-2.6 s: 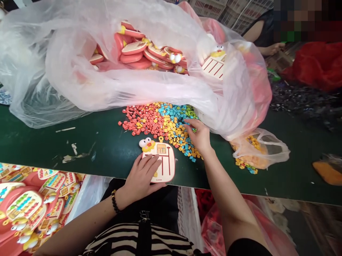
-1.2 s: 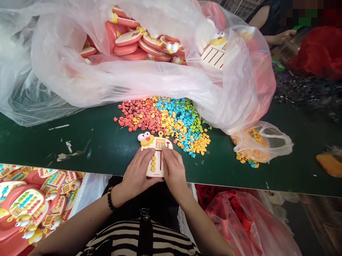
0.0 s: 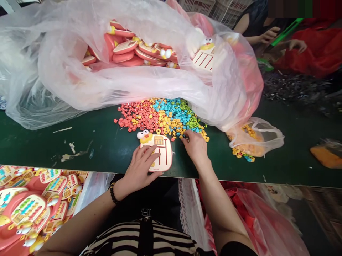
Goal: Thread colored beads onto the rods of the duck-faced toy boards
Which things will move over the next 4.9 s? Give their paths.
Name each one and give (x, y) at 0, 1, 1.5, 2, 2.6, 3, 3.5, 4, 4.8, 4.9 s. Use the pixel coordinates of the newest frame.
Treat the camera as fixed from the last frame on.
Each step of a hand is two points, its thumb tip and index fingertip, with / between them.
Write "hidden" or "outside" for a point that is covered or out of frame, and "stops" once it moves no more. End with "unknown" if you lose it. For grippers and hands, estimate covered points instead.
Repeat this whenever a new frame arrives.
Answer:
blue bead: hidden hidden (187, 151) (166, 139) (165, 144) hidden hidden hidden hidden hidden
left hand: (161, 170)/(161, 155) (162, 168)/(160, 151) (168, 170)/(164, 151) (166, 171)/(165, 161) (165, 171)/(163, 149) (168, 172)/(168, 153) (168, 172)/(168, 159) (168, 175)/(167, 147) (168, 174)/(169, 153) (168, 173)/(169, 154)
right hand: (185, 136)/(182, 134) (163, 154)/(157, 142) (189, 152)/(187, 148) (171, 139)/(167, 139) (166, 145)/(161, 146) (169, 138)/(164, 136) (169, 137)/(165, 135) (173, 147)/(168, 142) (177, 137)/(173, 136) (171, 139)/(165, 139)

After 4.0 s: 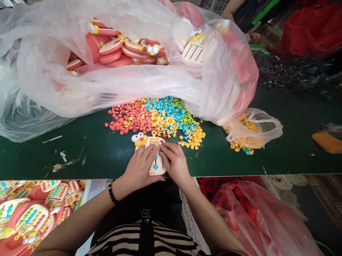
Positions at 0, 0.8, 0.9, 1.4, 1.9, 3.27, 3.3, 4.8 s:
blue bead: hidden (167, 138) (161, 140) (159, 151) (156, 162) hidden hidden hidden
green bead: hidden hidden hidden hidden hidden (154, 135) (155, 135) (154, 161)
left hand: (163, 176)/(160, 147) (164, 174)/(163, 153) (163, 174)/(163, 154) (162, 172)/(160, 151) (163, 172)/(160, 154) (163, 169)/(160, 149) stops
right hand: (166, 147)/(161, 142) (170, 136)/(165, 135) (164, 139)/(158, 139) (164, 155)/(157, 148) (187, 127)/(185, 124) (164, 140)/(160, 141) (163, 140)/(159, 141) (165, 134)/(161, 134)

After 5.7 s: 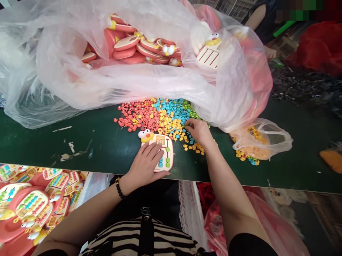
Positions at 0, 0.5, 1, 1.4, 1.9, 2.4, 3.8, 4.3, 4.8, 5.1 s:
duck-faced toy board: (158, 151) (159, 147) (157, 146) (159, 147) (158, 149) (151, 147) (111, 179) outside outside outside
green bead: (168, 164) (168, 164) (168, 164) (168, 164) (168, 164) (168, 164) (110, 204) hidden hidden hidden
green bead: hidden (172, 133) (165, 138) (165, 153) (165, 153) (165, 153) (118, 184) hidden hidden hidden
yellow bead: hidden hidden hidden hidden (178, 146) (170, 145) hidden hidden hidden hidden
left hand: (169, 171)/(164, 153) (169, 171)/(165, 153) (169, 171)/(164, 152) (168, 171)/(165, 153) (165, 175)/(163, 156) (163, 178)/(161, 158) (112, 192)/(109, 185) (23, 202)/outside unknown
right hand: (187, 125)/(185, 125) (175, 135)/(172, 134) (169, 140)/(163, 137) (195, 147)/(191, 146) (180, 145)/(176, 142) (169, 145)/(167, 144) (165, 149)/(162, 144) (166, 156)/(162, 152) (164, 161)/(158, 159) (166, 164)/(160, 161)

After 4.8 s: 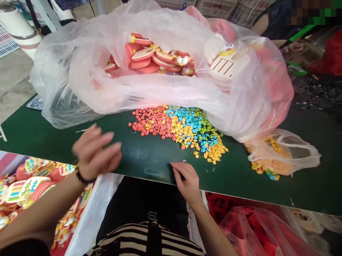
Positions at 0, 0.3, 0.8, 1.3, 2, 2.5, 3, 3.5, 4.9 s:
duck-faced toy board: (170, 57) (170, 57) (174, 60) (146, 95) (142, 152) (162, 161) (164, 161) (165, 161) (159, 164)
right hand: (174, 168)/(169, 166) (176, 171)/(170, 167) (180, 170)/(174, 165) (180, 160)/(183, 148) (176, 158)/(165, 155) (175, 138)/(171, 138) (171, 165)/(167, 156) (183, 146)/(178, 143) (163, 169)/(156, 156)

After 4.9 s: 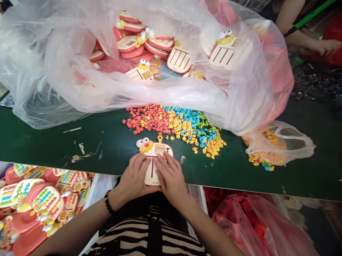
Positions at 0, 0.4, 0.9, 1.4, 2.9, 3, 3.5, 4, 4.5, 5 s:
duck-faced toy board: (157, 162) (158, 162) (163, 159) (162, 160) (162, 161) (162, 161) (160, 162) (162, 161) (161, 162) (164, 160)
left hand: (162, 185)/(152, 159) (164, 187)/(159, 159) (167, 185)/(158, 153) (166, 186)/(159, 156) (170, 181)/(161, 152) (169, 182)/(159, 153) (162, 187)/(153, 156) (161, 181)/(154, 152) (161, 183)/(161, 152) (162, 182)/(159, 153)
right hand: (162, 168)/(154, 155) (172, 129)/(167, 130) (176, 134)/(169, 132) (173, 151)/(166, 146) (173, 160)/(169, 151) (173, 163)/(169, 153) (166, 159)/(161, 158) (156, 156)/(151, 149) (162, 154)/(161, 141) (179, 153)/(171, 145)

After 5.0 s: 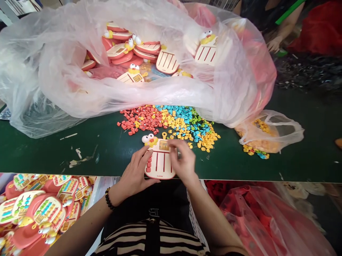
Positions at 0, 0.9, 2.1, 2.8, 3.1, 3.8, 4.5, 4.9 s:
left hand: (159, 178)/(153, 150) (167, 175)/(161, 149) (167, 179)/(163, 152) (168, 180)/(166, 151) (169, 178)/(162, 152) (168, 177)/(164, 151) (166, 180)/(161, 149) (168, 180)/(159, 147)
right hand: (173, 148)/(165, 141) (164, 164)/(159, 147) (167, 163)/(165, 150) (175, 137)/(170, 136) (171, 142)/(165, 140) (168, 150)/(164, 142) (175, 134)/(171, 132) (171, 146)/(165, 141)

